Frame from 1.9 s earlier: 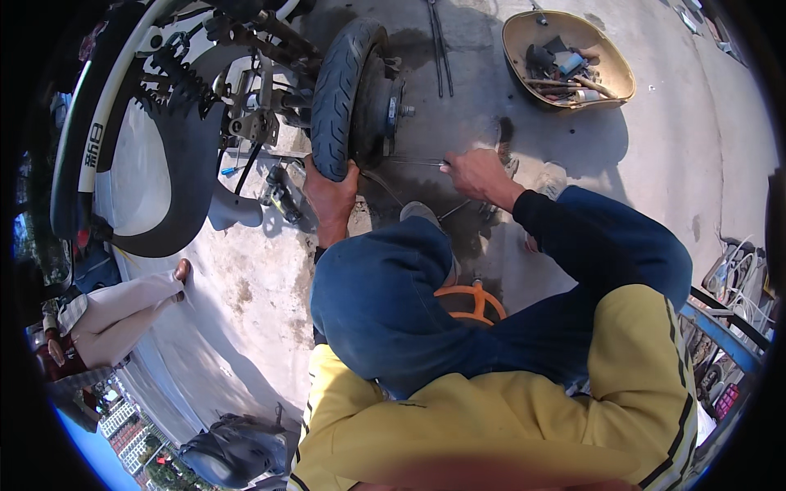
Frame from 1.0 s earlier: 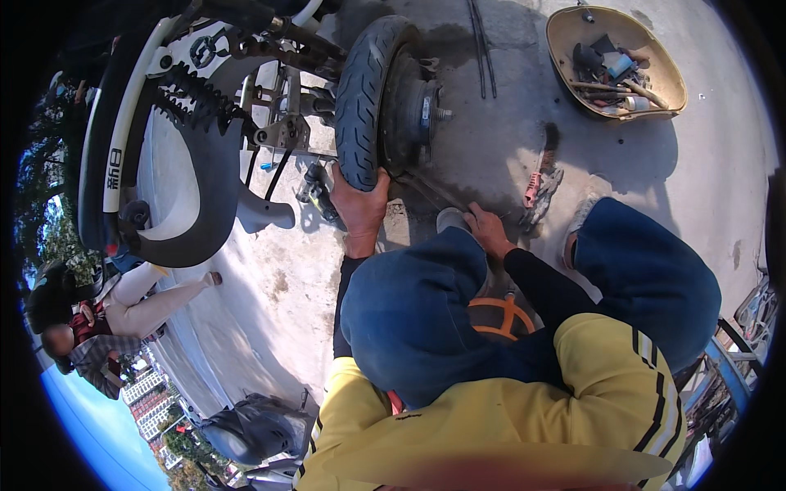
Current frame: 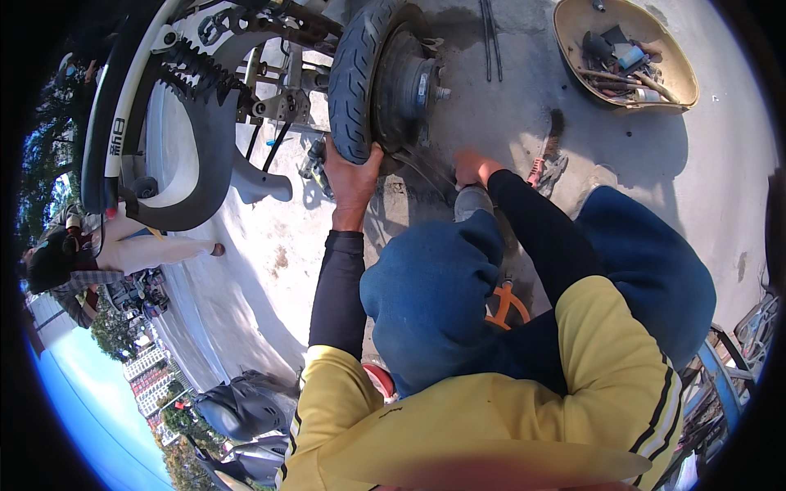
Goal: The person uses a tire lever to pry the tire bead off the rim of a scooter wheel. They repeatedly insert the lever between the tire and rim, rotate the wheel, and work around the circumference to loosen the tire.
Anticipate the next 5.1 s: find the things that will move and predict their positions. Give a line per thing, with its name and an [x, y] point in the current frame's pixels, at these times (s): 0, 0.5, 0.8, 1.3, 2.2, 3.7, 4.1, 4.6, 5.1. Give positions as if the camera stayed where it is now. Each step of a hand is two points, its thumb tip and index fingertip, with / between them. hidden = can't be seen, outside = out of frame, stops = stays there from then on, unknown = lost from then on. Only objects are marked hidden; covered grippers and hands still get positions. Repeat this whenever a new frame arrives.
scooter wheel with black tire: [378, 81] [394, 87] [390, 81] [390, 73] [384, 64] [384, 70] [382, 77] [382, 89] [382, 89]
flat metal tire lever: [424, 176] [424, 176] [424, 176] [424, 176] [424, 176] [424, 176] [424, 176] [422, 180] [399, 184]
flat metal tire lever: [436, 166] [440, 167] [440, 167] [440, 167] [440, 167] [440, 167] [440, 167] [436, 162] [417, 173]
left hand: [379, 140]/[346, 126] [404, 157]/[365, 144] [414, 146]/[380, 138] [412, 147]/[375, 138] [399, 97]/[346, 81] [380, 75]/[331, 64] [380, 75]/[335, 62] [435, 190]/[417, 180] [405, 197]/[401, 194]
right hand: [458, 187]/[461, 172] [443, 171]/[433, 159] [372, 137]/[355, 135] [377, 141]/[364, 138] [394, 75]/[350, 28] outside/[385, 10] outside/[401, 6] [461, 154]/[462, 155] [406, 193]/[416, 174]

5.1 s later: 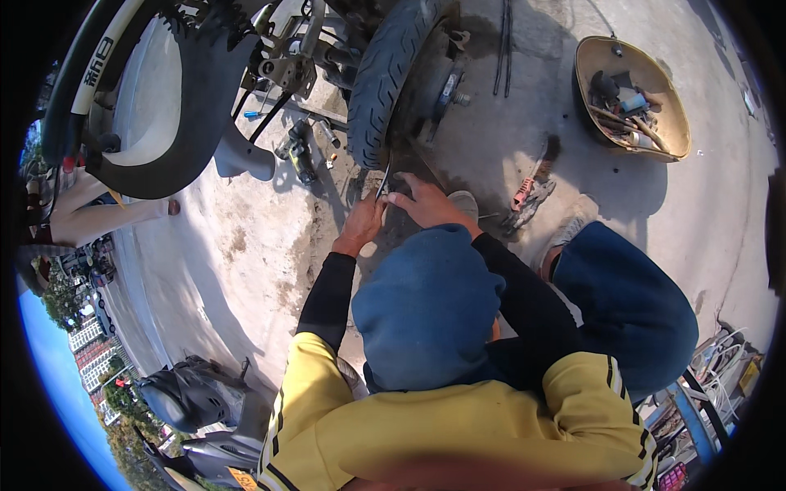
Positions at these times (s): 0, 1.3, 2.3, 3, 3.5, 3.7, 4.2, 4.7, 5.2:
scooter wheel with black tire: [399, 80] [401, 70] [403, 70] [400, 77] [396, 89] [396, 93] [397, 98] [388, 93] [386, 101]
flat metal tire lever: [383, 184] [526, 227] [526, 144] [448, 133] [439, 150] [442, 153] [425, 135] [408, 124] [407, 119]
left hand: [387, 198]/[381, 194] [396, 131]/[355, 115] [397, 128]/[360, 108] [396, 138]/[360, 107] [398, 140]/[362, 110] [399, 139]/[363, 108] [399, 138]/[362, 108] [397, 134]/[361, 104] [396, 137]/[362, 110]
right hand: [393, 195]/[403, 176] [537, 145]/[541, 150] [523, 139]/[523, 140] [430, 130]/[433, 129] [423, 157]/[429, 141] [427, 158]/[437, 136] [448, 154]/[445, 148] [433, 126]/[427, 129] [431, 113]/[431, 113]

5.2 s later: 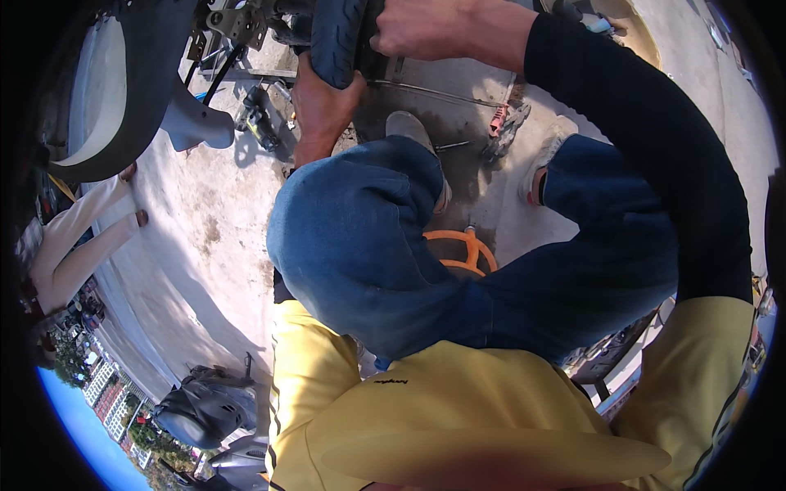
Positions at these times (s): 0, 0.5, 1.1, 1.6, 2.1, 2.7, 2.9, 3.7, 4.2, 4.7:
scooter wheel with black tire: [346, 34] [359, 25] [366, 19] [367, 22] [364, 24] [361, 18] [361, 23] [356, 18] [357, 21] [353, 28]
flat metal tire lever: [372, 47] [399, 41] [411, 49] [421, 66] [417, 63] [414, 65] [413, 62] [412, 61] [423, 79] [421, 106]
flat metal tire lever: [436, 92] [436, 92] [436, 92] [436, 92] [436, 92] [436, 92] [436, 92] [384, 72] [416, 85] [410, 107]
left hand: [361, 71]/[320, 52] [357, 74]/[316, 55] [360, 72]/[322, 56] [360, 76]/[321, 55] [362, 75]/[324, 56] [355, 72]/[317, 51] [357, 74]/[318, 53] [353, 73]/[310, 52] [353, 77]/[310, 56] [346, 80]/[306, 60]
right hand: [397, 38]/[396, 39] [420, 26]/[396, 27] [437, 49]/[424, 41] [445, 74]/[457, 70] [447, 65]/[462, 63] [440, 70]/[453, 68] [445, 64]/[455, 62] [444, 64]/[458, 59] [460, 92]/[478, 90] [448, 124]/[464, 126]

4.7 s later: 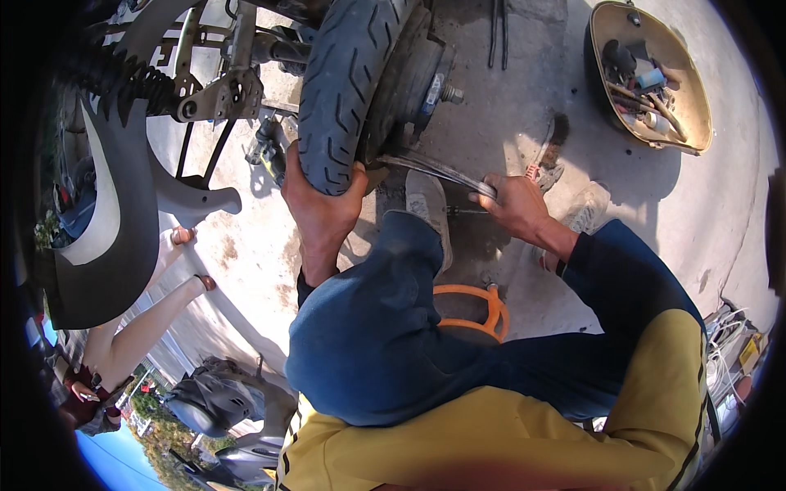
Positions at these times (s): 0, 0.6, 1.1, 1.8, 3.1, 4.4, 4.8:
scooter wheel with black tire: [366, 92] [366, 91] [373, 69] [362, 75] [376, 67] [375, 41] [374, 63]
flat metal tire lever: [445, 169] [441, 181] [407, 187] [395, 181] [413, 160] [421, 193] [405, 172]
flat metal tire lever: [432, 172] [426, 180] [400, 189] [391, 187] [387, 195] stops
left hand: [357, 163]/[310, 134] [357, 165]/[313, 135] [361, 148]/[317, 117] [376, 189]/[320, 134] [376, 158]/[332, 137] [378, 155]/[337, 133] [375, 141]/[309, 128]
right hand: [472, 197]/[489, 194] [453, 211]/[464, 207] [413, 220]/[420, 220] [396, 209]/[403, 208] [430, 202]/[434, 170] [359, 137]/[341, 130] [414, 212]/[403, 194]

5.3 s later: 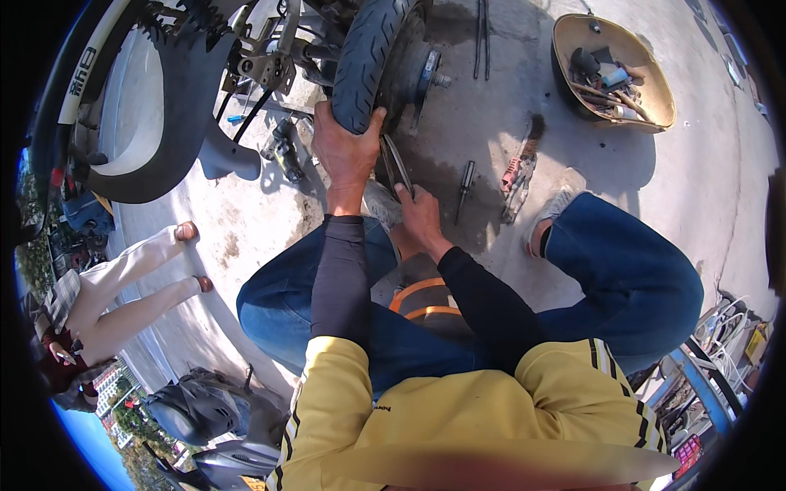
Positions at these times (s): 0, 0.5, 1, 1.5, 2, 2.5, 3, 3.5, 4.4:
scooter wheel with black tire: [381, 61] [386, 58] [396, 51] [385, 72] [389, 80] [388, 91] [395, 107] [392, 110] [386, 81]
flat metal tire lever: [399, 166] [444, 179] [427, 131] [430, 118] [436, 118] [432, 119] [414, 105] [403, 114] [410, 103]
left hand: [384, 112]/[338, 104] [392, 87]/[339, 67] [398, 52]/[350, 36] [402, 84]/[342, 59] [397, 85]/[344, 61] [394, 83]/[344, 61] [391, 81]/[340, 63] [393, 74]/[347, 64] [397, 71]/[349, 62]
right hand: [399, 183]/[408, 195] [462, 210]/[471, 209] [472, 160]/[462, 141] [457, 136]/[450, 122] [461, 132]/[451, 115] [454, 135]/[452, 124] [440, 111]/[455, 108] [428, 128]/[438, 127] [434, 113]/[432, 113]

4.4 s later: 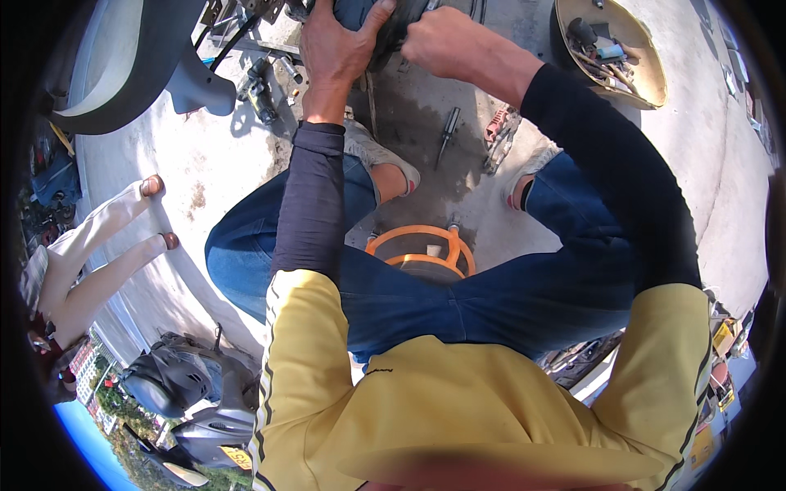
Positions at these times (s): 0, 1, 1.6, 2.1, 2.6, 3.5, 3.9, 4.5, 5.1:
scooter wheel with black tire: [378, 20] outside [384, 0] [384, 10] [384, 10] [369, 28] [368, 27] [370, 17] [378, 5]
flat metal tire lever: [398, 47] [403, 50] [392, 63] [389, 64] [391, 65] [412, 57] [412, 57] [420, 90] [382, 117]
left hand: [393, 9]/outside [383, 44]/[338, 30] [380, 45]/[334, 33] [411, 76]/[408, 70] [428, 77]/[434, 72] [372, 69]/[331, 61] [367, 72]/[330, 61] [360, 72]/[324, 60] [359, 61]/[321, 46]
right hand: [424, 56]/[422, 57] [422, 55]/[429, 53] [410, 86]/[411, 81] [402, 88]/[407, 84] [404, 88]/[406, 85] [450, 69]/[450, 65] [452, 66]/[444, 59] [450, 111]/[447, 99] [404, 156]/[405, 146]

